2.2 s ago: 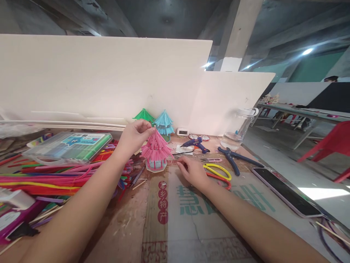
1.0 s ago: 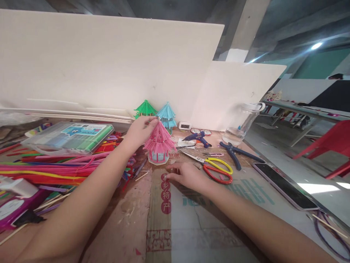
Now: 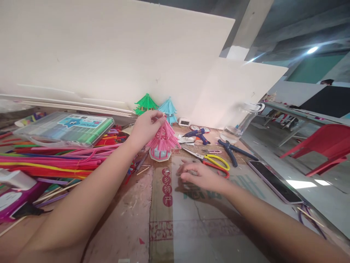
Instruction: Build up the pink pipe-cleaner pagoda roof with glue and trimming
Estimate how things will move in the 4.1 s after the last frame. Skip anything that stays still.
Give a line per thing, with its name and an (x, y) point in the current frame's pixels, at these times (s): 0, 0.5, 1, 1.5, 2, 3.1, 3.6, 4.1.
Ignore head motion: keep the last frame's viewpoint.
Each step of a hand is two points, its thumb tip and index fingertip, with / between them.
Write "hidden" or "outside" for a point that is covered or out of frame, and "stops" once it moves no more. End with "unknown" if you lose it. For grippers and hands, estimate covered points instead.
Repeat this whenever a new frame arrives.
pink pipe-cleaner pagoda: (162, 140) (164, 140) (161, 139) (159, 138) (159, 138) (156, 135) (157, 137) (158, 137)
left hand: (165, 118)/(166, 119) (166, 119)/(166, 119) (163, 118)/(163, 118) (162, 117)/(162, 117) (161, 117)/(163, 117) (158, 113)/(159, 114) (159, 114)/(160, 114) (160, 115)/(161, 115)
right hand: (177, 175)/(184, 182) (168, 175)/(179, 187) (169, 173)/(165, 172) (170, 168)/(168, 172) (170, 170)/(169, 174) (170, 172)/(168, 175) (172, 166)/(168, 167) (171, 170)/(169, 173)

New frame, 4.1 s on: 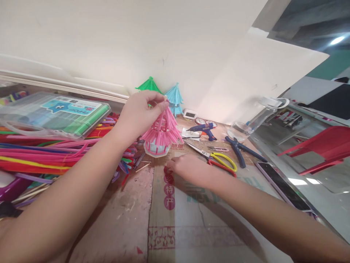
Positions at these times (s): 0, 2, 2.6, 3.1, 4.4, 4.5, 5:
pink pipe-cleaner pagoda: (161, 131) (161, 130) (162, 132) (175, 144) (190, 157) stops
left hand: (166, 104)/(167, 105) (166, 103)/(166, 104) (165, 103)/(164, 102) (184, 110)/(179, 111) (205, 124)/(193, 126) stops
right hand: (174, 168)/(171, 170) (172, 168)/(168, 170) (195, 161)/(199, 171) (223, 162)/(220, 170) (272, 147)/(273, 159) (274, 144)/(272, 165) (281, 150)/(261, 166)

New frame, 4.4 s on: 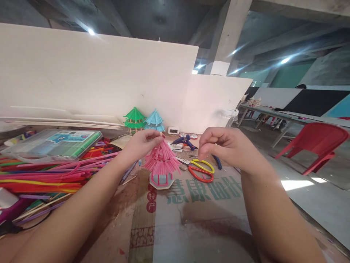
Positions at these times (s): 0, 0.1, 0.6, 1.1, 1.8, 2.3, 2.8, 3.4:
left hand: (166, 137)/(163, 140) (166, 137)/(163, 140) (167, 138)/(165, 141) (167, 141)/(166, 142) (167, 142)/(167, 143) stops
right hand: (194, 144)/(202, 152) (194, 142)/(204, 157) (196, 145)/(198, 158) (173, 148)/(176, 153) (172, 159)/(175, 158) (170, 157)/(174, 157) (171, 155)/(174, 156) (167, 156)/(172, 156)

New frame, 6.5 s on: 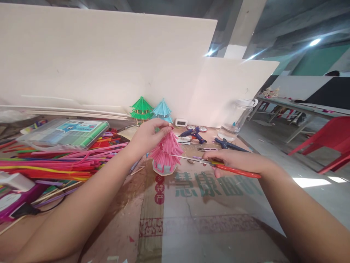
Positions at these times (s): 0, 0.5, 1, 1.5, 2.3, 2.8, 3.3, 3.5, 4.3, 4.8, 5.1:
scissors with red and yellow handles: (216, 164) (210, 163) (208, 163) (207, 163) (215, 159) (202, 155) stops
left hand: (171, 128)/(171, 132) (174, 129)/(173, 133) (177, 130)/(177, 133) (177, 130)/(176, 133) (168, 125)/(169, 128) (159, 128)/(154, 136) (154, 174)/(157, 173) (154, 175)/(156, 177) (151, 174)/(159, 173) (146, 164)/(151, 163) (128, 147)/(133, 143)
right hand: (210, 175)/(208, 168) (204, 173)/(203, 168) (201, 173)/(199, 166) (201, 173)/(198, 164) (202, 166)/(198, 158) (201, 157)/(197, 148) (206, 151)/(200, 151) (206, 151)/(201, 151) (208, 153)/(203, 153) (209, 153)/(204, 153) (219, 150)/(213, 149)

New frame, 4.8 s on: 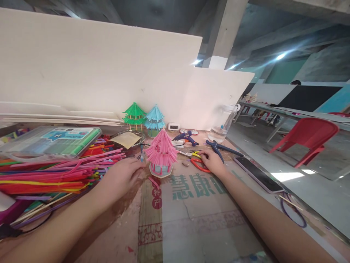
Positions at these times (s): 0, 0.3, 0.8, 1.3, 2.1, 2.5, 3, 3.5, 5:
long pink pipe cleaner: hidden hidden hidden (126, 152) (140, 180) (182, 168) (184, 169) (194, 164) (192, 168)
left hand: (142, 170)/(147, 169) (123, 153)/(128, 150) (107, 153)/(113, 149) (127, 154)/(132, 154) (180, 182)/(181, 182) (158, 172)/(157, 178) (152, 171)/(153, 177) (148, 171)/(148, 176) (139, 170)/(142, 175)
right hand: (202, 155)/(197, 155) (210, 152)/(206, 151) (207, 155)/(204, 155) (208, 153)/(204, 153) (187, 181)/(182, 181) (204, 163)/(200, 165) (210, 164)/(202, 168) (212, 160)/(207, 163) (212, 162)/(208, 167)

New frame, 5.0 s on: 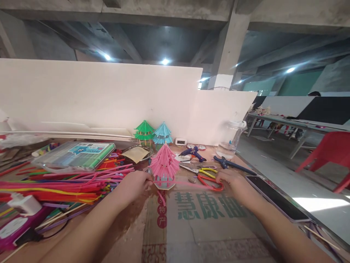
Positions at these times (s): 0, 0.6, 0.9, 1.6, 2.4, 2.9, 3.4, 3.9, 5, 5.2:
pink pipe-cleaner pagoda: (165, 167) (165, 167) (165, 167) (165, 167) (165, 167) (165, 167) (167, 166) (168, 171) (170, 172) (171, 174)
long pink pipe cleaner: (200, 186) (193, 194) (200, 186) (208, 177) (202, 178) (201, 149) (204, 151) (193, 179) (183, 201) (128, 194)
left hand: (148, 184)/(150, 190) (169, 192)/(170, 200) (157, 192)/(162, 194) (172, 201)/(171, 204) (175, 197)/(172, 204) (163, 143)/(160, 146) (165, 142)/(166, 140) (168, 144)/(167, 145) (172, 144)/(171, 150) (164, 137)/(167, 140)
right hand: (221, 180)/(217, 186) (199, 195)/(193, 192) (205, 186)/(201, 188) (211, 182)/(208, 180) (202, 181)/(204, 186) (198, 153)/(197, 159) (203, 150)/(199, 154) (188, 171)/(192, 184) (176, 184)/(183, 196) (188, 168)/(194, 180)

